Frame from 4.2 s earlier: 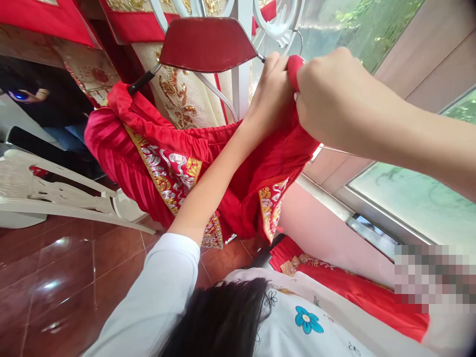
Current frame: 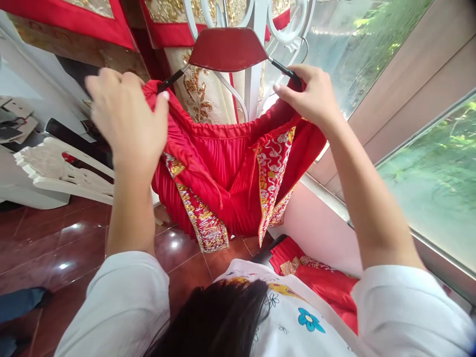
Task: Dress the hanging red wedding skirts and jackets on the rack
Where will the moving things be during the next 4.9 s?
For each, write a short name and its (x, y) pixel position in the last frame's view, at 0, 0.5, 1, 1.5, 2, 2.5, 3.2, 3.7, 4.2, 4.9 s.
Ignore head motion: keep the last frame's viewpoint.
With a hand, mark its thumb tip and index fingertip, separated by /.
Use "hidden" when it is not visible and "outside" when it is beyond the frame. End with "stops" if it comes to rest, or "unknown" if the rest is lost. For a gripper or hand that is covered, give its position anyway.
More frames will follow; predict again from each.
red pleated embroidered skirt: (227, 167) (224, 168) (230, 155) (231, 153) (232, 147) (237, 154) (234, 169) (231, 171) (232, 169) (225, 170)
dark red hanger with black arms: (228, 50) (227, 49) (231, 49) (229, 49) (229, 49) (229, 49) (229, 49) (229, 49) (229, 49) (214, 49)
left hand: (167, 94)/(150, 79) (134, 77)/(130, 84) (207, 81)/(200, 79) (212, 126)/(206, 130) (247, 160)/(216, 143) (210, 161)/(207, 152) (126, 123)/(131, 148) (165, 103)/(152, 107) unknown
right hand: (278, 86)/(282, 82) (271, 45)/(293, 84) (275, 55)/(277, 86) (313, 99)/(305, 88) (279, 133)/(304, 100) (313, 119)/(301, 115) (315, 65)/(298, 87) (311, 84)/(292, 83) (297, 100)/(290, 86) (313, 83)/(312, 100)

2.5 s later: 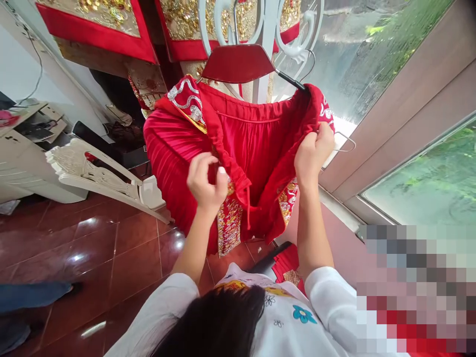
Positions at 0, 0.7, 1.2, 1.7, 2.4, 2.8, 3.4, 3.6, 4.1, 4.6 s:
red pleated embroidered skirt: (242, 159) (238, 173) (236, 175) (237, 173) (231, 173) (228, 172) (225, 169) (227, 169) (228, 167) (231, 167)
dark red hanger with black arms: (238, 63) (238, 63) (238, 63) (238, 63) (225, 61) (231, 65) (221, 61) stops
left hand: (216, 165)/(214, 156) (143, 128)/(146, 151) (178, 111)/(166, 114) unknown
right hand: (318, 127)/(307, 123) (321, 76)/(304, 96) (316, 94)/(298, 92) (303, 109)/(296, 95) (319, 93)/(317, 109) unknown

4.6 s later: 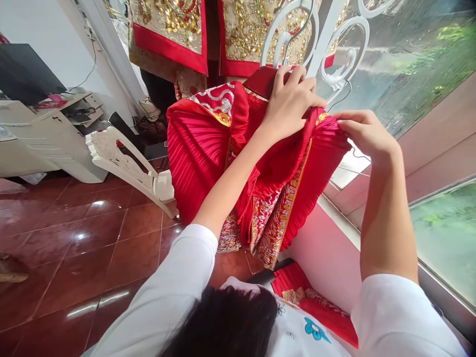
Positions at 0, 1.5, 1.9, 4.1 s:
red pleated embroidered skirt: (257, 174) (255, 163) (258, 161) (246, 166)
left hand: (314, 108)/(330, 113) (234, 144)/(220, 118) (262, 157)/(256, 169) (237, 135)/(234, 134)
right hand: (338, 127)/(324, 124) (315, 147)/(317, 142) (293, 165)/(292, 161) (253, 175)/(252, 162)

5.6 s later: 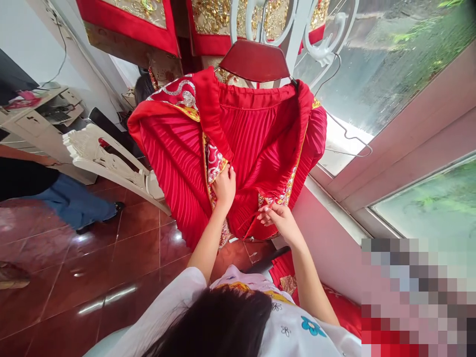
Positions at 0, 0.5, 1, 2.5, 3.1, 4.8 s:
red pleated embroidered skirt: (238, 154) (234, 159) (233, 160) (231, 162) (235, 161) (237, 159)
left hand: (231, 170)/(233, 170) (255, 206)/(251, 203) (244, 208)/(242, 210) (249, 205)/(241, 203) (252, 202)/(252, 201) (130, 189)/(142, 183)
right hand: (263, 207)/(259, 212) (256, 200)/(250, 215) (258, 204)/(259, 206) (252, 208)/(251, 205) (255, 189)/(261, 200) (283, 183)/(283, 194)

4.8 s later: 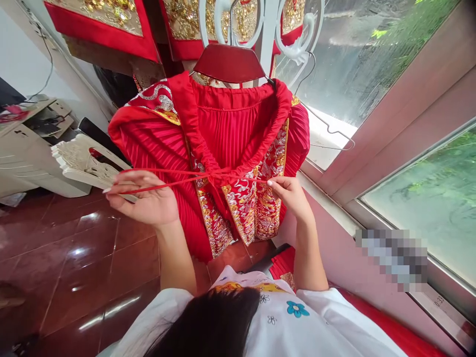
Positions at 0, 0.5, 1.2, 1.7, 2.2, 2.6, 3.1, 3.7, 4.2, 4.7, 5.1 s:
left hand: (111, 194)/(122, 188) (140, 189)/(129, 152) (165, 193)/(160, 207) (224, 174)/(218, 160) (221, 174)/(225, 167) (220, 175)/(225, 175) (237, 177)/(238, 175) (235, 173)/(235, 159) (237, 175)/(238, 165) (234, 169)/(232, 169) (168, 128)/(166, 129)
right hand: (268, 180)/(270, 191) (288, 172)/(279, 178) (263, 173)/(272, 146) (249, 176)/(244, 174) (252, 181)/(250, 164) (241, 177)/(237, 177) (244, 176)/(243, 178) (245, 179)/(242, 171) (253, 185)/(252, 181) (265, 172)/(266, 178) (299, 151)/(296, 158)

